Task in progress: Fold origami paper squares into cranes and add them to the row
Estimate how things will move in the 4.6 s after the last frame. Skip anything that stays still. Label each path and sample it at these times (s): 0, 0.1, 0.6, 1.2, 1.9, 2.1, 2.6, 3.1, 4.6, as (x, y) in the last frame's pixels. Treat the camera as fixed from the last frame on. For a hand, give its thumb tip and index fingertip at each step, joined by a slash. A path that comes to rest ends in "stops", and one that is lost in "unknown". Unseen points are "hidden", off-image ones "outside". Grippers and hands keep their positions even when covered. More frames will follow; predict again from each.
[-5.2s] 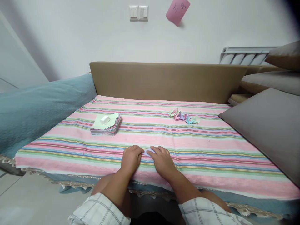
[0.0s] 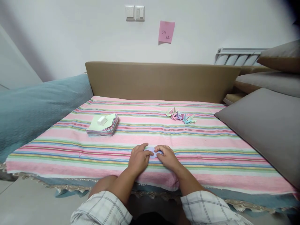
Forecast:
left hand: (148, 155)/(153, 155) (148, 155)/(153, 155) (146, 155)/(152, 155) (145, 158)/(150, 157) (153, 163)/(156, 160) (153, 162)/(155, 158) (155, 166)/(154, 158) (146, 165)/(153, 164) (149, 159)/(149, 159)
right hand: (159, 154)/(154, 152) (159, 155)/(154, 152) (159, 155)/(152, 156) (159, 156)/(152, 157) (162, 151)/(156, 148) (161, 150)/(156, 150) (158, 156)/(153, 157) (159, 156)/(152, 154) (154, 158)/(152, 157)

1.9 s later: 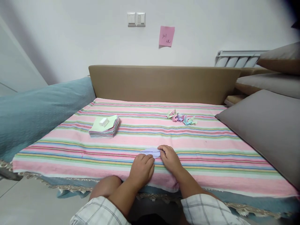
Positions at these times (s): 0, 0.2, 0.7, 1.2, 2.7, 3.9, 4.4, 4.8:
left hand: (154, 164)/(156, 161) (153, 163)/(156, 159) (155, 167)/(154, 158) (146, 166)/(153, 165) (149, 160)/(150, 160) (151, 157)/(150, 159) (148, 158)/(148, 161) (147, 156)/(148, 159)
right hand: (162, 152)/(157, 149) (161, 151)/(157, 151) (158, 156)/(154, 158) (159, 157)/(153, 155) (154, 159)/(152, 158) (153, 158)/(153, 158) (154, 157)/(155, 159) (154, 155)/(155, 158)

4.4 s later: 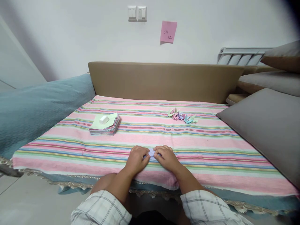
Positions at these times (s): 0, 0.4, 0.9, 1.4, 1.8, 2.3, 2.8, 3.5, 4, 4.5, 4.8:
right hand: (154, 155)/(155, 157) (155, 153)/(155, 156) (154, 154)/(153, 153) (153, 154)/(151, 152) (157, 151)/(152, 152) (161, 156)/(155, 156) (162, 156)/(156, 157) (160, 156)/(154, 158) (162, 155)/(155, 157) (160, 157)/(152, 158) (159, 158)/(152, 158)

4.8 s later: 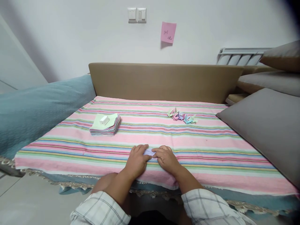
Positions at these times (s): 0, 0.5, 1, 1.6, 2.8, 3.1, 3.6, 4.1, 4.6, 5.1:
lavender origami paper: (150, 153) (149, 154) (149, 154) (151, 153) (150, 152) (151, 151) (154, 151) (156, 150) stops
left hand: (147, 158)/(152, 158) (143, 159)/(147, 160) (145, 160)/(149, 159) (150, 156)/(151, 155) (149, 150)/(146, 145) (144, 146)/(140, 139) (156, 164)/(158, 154) (158, 166)/(159, 153) (154, 157)/(156, 154) (155, 154)/(155, 154)
right hand: (159, 158)/(152, 158) (160, 158)/(152, 159) (159, 158)/(153, 159) (156, 161)/(153, 157) (152, 151)/(154, 152) (153, 150)/(155, 150) (157, 151)/(158, 151) (161, 146)/(160, 145) (160, 155)/(158, 153) (160, 154)/(158, 155)

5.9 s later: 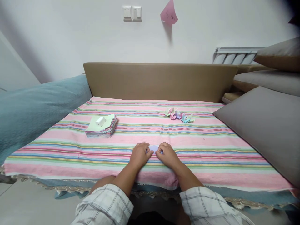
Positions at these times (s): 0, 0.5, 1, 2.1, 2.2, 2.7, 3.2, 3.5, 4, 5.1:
left hand: (152, 152)/(150, 153) (150, 152)/(151, 151) (149, 153)/(155, 154) (147, 154)/(151, 154) (147, 154)/(150, 154) (151, 160)/(157, 154) (150, 160)/(155, 154) (153, 159)/(155, 153) (158, 168)/(157, 153) (149, 159)/(153, 157)
right hand: (157, 152)/(158, 154) (157, 152)/(158, 151) (158, 152)/(157, 152) (159, 152)/(154, 153) (159, 152)/(154, 153) (161, 151)/(155, 152) (163, 149)/(158, 148) (159, 153)/(158, 158) (160, 152)/(156, 151) (157, 158)/(156, 156)

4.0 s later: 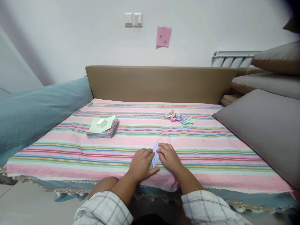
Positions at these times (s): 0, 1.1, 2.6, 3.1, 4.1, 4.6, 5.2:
left hand: (158, 169)/(157, 154) (149, 160)/(153, 158) (151, 156)/(152, 155) stops
right hand: (161, 153)/(156, 153) (157, 159)/(156, 158) (157, 155)/(158, 155) (160, 155)/(157, 154) (164, 157)/(155, 157) (165, 157)/(157, 158) (157, 154)/(152, 152)

